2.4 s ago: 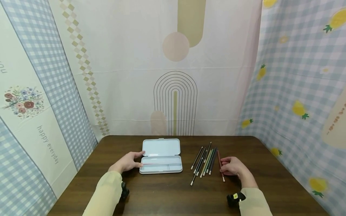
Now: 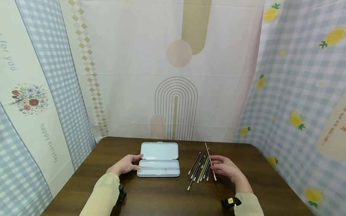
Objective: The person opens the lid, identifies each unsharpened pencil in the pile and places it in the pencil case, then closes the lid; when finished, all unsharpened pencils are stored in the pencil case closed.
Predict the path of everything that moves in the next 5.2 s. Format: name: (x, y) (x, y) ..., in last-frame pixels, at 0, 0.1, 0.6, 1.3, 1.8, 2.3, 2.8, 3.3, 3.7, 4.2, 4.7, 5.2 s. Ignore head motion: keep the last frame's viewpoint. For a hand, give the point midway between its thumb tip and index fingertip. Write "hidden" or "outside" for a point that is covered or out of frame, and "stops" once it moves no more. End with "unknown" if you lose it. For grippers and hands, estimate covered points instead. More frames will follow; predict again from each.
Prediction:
red pencil: (210, 161) (210, 161) (200, 161) (176, 157) (171, 159) (164, 161) (158, 161) (157, 163) (157, 163) (157, 163) (156, 166) (157, 166)
right hand: (212, 162) (211, 162) (201, 162) (184, 162) (179, 162) (172, 163) (167, 162) stops

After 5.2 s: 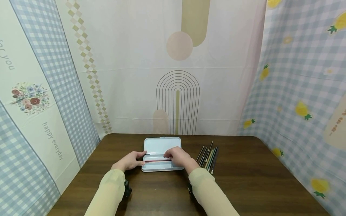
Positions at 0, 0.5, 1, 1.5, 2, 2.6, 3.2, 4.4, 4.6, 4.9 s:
right hand: (168, 158) (170, 158) (178, 156) (198, 153) (204, 149) (218, 152) (217, 158) (217, 159) stops

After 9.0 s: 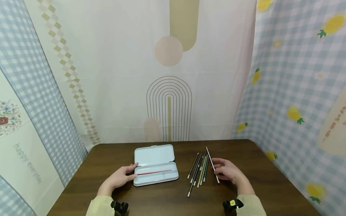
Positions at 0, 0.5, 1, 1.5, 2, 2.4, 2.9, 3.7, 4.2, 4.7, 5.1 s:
dark blue-gray pencil: (212, 165) (206, 163) (199, 162) (188, 162) (177, 163) (171, 164) (165, 163) (156, 166) (155, 168) stops
right hand: (214, 165) (208, 164) (201, 165) (192, 165) (182, 166) (177, 167) (173, 165) (165, 165) stops

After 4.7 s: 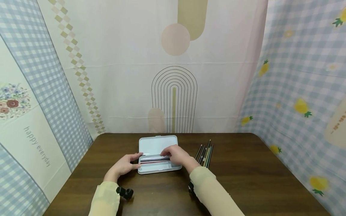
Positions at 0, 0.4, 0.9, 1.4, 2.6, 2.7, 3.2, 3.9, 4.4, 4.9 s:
right hand: (167, 156) (167, 156) (167, 156) (167, 156) (181, 151) (182, 151) (190, 150) (210, 148) (213, 151) (212, 155)

